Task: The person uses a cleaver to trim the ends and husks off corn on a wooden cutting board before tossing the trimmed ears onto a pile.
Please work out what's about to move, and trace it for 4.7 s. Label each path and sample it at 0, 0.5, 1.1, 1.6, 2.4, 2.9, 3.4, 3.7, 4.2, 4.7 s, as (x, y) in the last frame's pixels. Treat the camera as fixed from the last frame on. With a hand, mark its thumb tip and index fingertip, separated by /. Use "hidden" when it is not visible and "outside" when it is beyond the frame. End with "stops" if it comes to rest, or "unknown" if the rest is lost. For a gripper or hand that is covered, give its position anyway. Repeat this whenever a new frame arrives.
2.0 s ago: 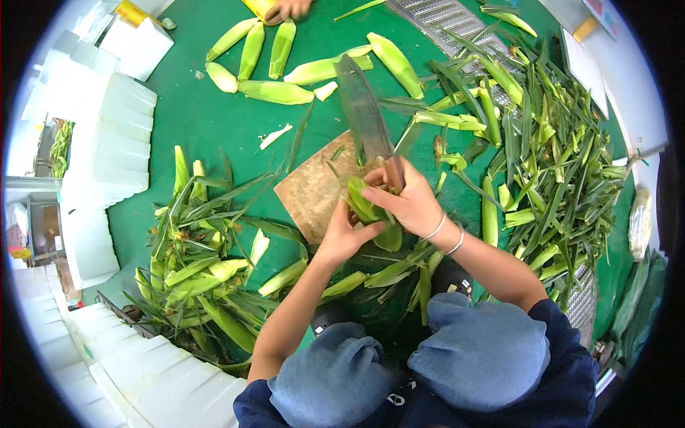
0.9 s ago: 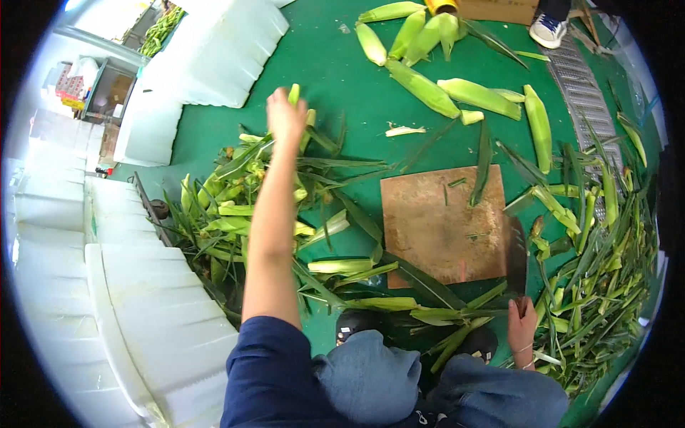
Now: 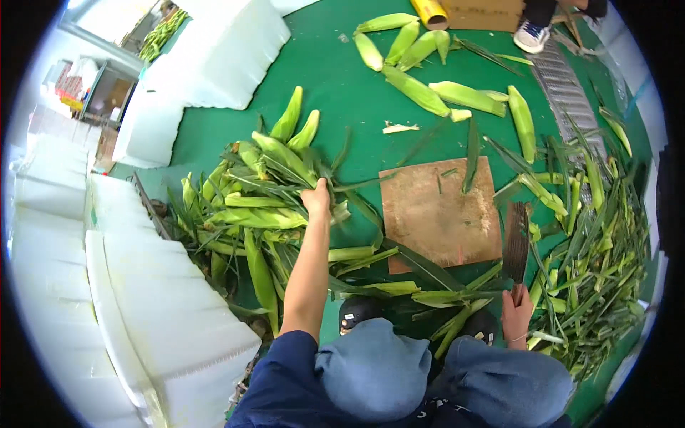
cleaver with wooden handle: (516, 244) (509, 230) (577, 158) (574, 233) (472, 205) (462, 210) (586, 312) (545, 276) (506, 282) (485, 229)
green ear of corn: (287, 160) (453, 221) (459, 217) (428, 213) (440, 210) (431, 243) (447, 51) (465, 50) (494, 50) hidden
green ear of corn: (255, 159) (352, 192) (388, 199) (388, 199) (388, 199) (388, 199) (388, 199) (369, 205) (472, 192) (451, 219)
left hand: (323, 177)/(320, 184) (399, 255)/(397, 241) (409, 257)/(408, 235) (436, 261)/(428, 249) (426, 229)/(422, 200) (441, 235)/(429, 234) (434, 67)/(434, 69) (351, 214)/(368, 200) (451, 217)/(434, 196) (432, 244)/(425, 216)
right hand: (510, 292)/(514, 299) (503, 283)/(512, 288) (543, 223)/(550, 230) (556, 262)/(558, 270) (475, 245)/(482, 250) (471, 252)/(476, 256) (565, 337)/(564, 340) (529, 319)/(532, 330) (494, 303)/(503, 306) (486, 256)/(497, 256)

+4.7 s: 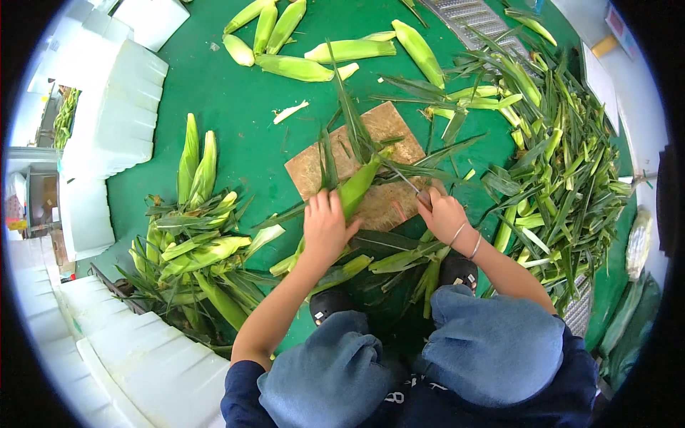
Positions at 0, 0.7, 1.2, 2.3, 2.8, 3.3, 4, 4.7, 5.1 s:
cleaver with wooden handle: (405, 179) (392, 180) (408, 173) (449, 167) (556, 161) (446, 183) (444, 196) (412, 137) (577, 101)
green ear of corn: (355, 189) (359, 200) (347, 208) (358, 177) (306, 50) (311, 30) (311, 30) hidden hidden
green ear of corn: (205, 255) (205, 255) (205, 255) (205, 255) (205, 255) (209, 251) (354, 159) (340, 196) (331, 170)
left hand: (357, 218)/(335, 195) (361, 214)/(350, 193) (358, 213)/(340, 193) (330, 187)/(318, 179) (269, 70)/(276, 71) (185, 259)/(182, 265) (355, 187)/(336, 156) (340, 220)/(325, 193) (312, 170)/(303, 160)
right hand: (418, 204)/(431, 198) (418, 211)/(431, 214) (427, 210)/(436, 213) (461, 185)/(466, 186) (537, 206)/(542, 216) (460, 228)/(467, 226) (453, 242)/(460, 240) (431, 180)/(440, 184) (475, 158)/(467, 160)

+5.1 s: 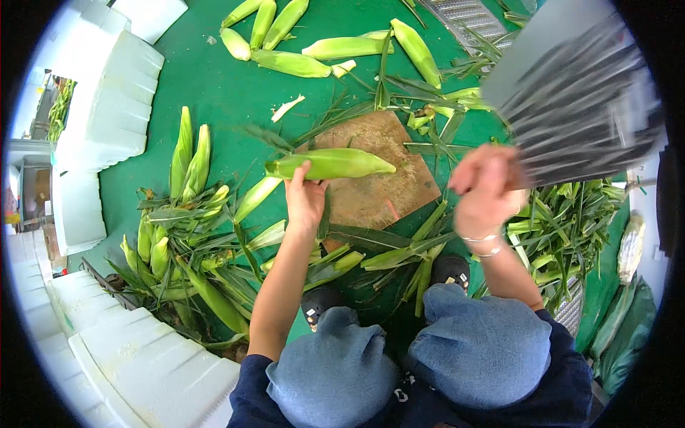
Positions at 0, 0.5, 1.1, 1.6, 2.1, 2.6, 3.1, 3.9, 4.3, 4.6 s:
cleaver with wooden handle: (578, 107) (519, 179) (409, 100) (541, 212) (457, 167) (442, 62) (399, 143) (438, 189) (532, 193) (483, 194)
green ear of corn: (332, 164) (339, 188) (287, 37) stops
green ear of corn: hidden hidden hidden (245, 193) (367, 152) (346, 172) (359, 182) (391, 163) (345, 155) (362, 151)
green ear of corn: (198, 163) (198, 163) (198, 163) (198, 163) (239, 131) (227, 139) stops
green ear of corn: (181, 152) (181, 152) (181, 152) (181, 152) (233, 175) (187, 177) stops
left hand: (313, 163)/(304, 152) (326, 192)/(319, 186) (235, 93)/(238, 92) (258, 206)/(247, 197) (369, 162)/(351, 142) (297, 194)/(287, 171) (329, 217)/(312, 195) (378, 197)/(361, 181) (337, 164)/(348, 152) (388, 186)/(383, 170)
right hand: (478, 157)/(470, 159) (511, 225)/(514, 222) (426, 141)/(431, 152) (531, 247)/(536, 242) (466, 219)/(472, 222) (453, 140)/(458, 141) (416, 185)/(425, 192) (444, 242)/(448, 238) (515, 233)/(520, 230) (486, 243)/(492, 244)

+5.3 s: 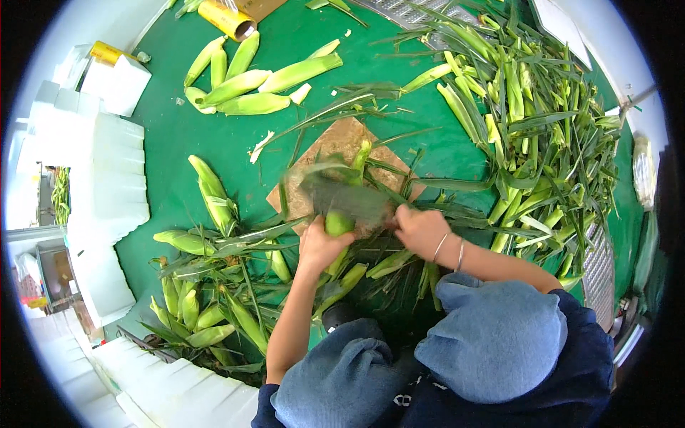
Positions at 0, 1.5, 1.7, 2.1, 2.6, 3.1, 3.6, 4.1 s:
cleaver with wooden handle: (351, 200) (555, 167) (546, 153) (397, 102) (528, 119) (378, 151) (540, 114) (394, 56)
green ear of corn: (339, 225) (321, 196) (281, 106) (252, 43) (252, 43) hidden hidden hidden
green ear of corn: (214, 196) (214, 196) (214, 196) (213, 178) (328, 156) (340, 192) (305, 210) (326, 179)
left hand: (352, 237)/(333, 218) (336, 233)/(334, 198) (307, 107)/(308, 99) (220, 183)/(196, 192) (309, 211)/(291, 193) (315, 230)/(300, 221) (351, 221)/(366, 223) (320, 209)/(309, 176)
right hand: (401, 230)/(408, 213) (543, 185)/(548, 178) (537, 191)/(539, 188) (411, 139)/(418, 147) (535, 159)/(542, 149) (405, 184)/(416, 183) (526, 148)/(531, 145) (412, 143)/(424, 142)

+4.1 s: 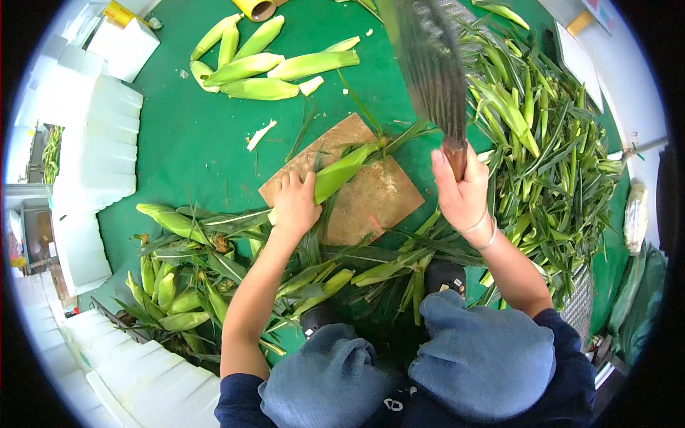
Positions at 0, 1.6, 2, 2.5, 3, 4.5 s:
cleaver with wooden handle: (430, 66) (504, 192) (468, 184) (495, 65) (515, 138) (388, 154)
green ear of corn: (332, 178) (262, 12) (262, 12) hidden hidden hidden
green ear of corn: (172, 223) (172, 223) (168, 228) (332, 178) (281, 218) (301, 229)
left hand: (318, 206)/(312, 170) (215, 96)/(194, 101) (204, 230)/(200, 242) (300, 230)/(288, 198) (309, 218)/(324, 216) (318, 234)/(300, 217)
right hand: (431, 159)/(442, 160) (506, 241)/(515, 229) (481, 236)/(486, 243) (421, 154)/(421, 156) (504, 172)/(508, 172) (407, 193)/(418, 195)

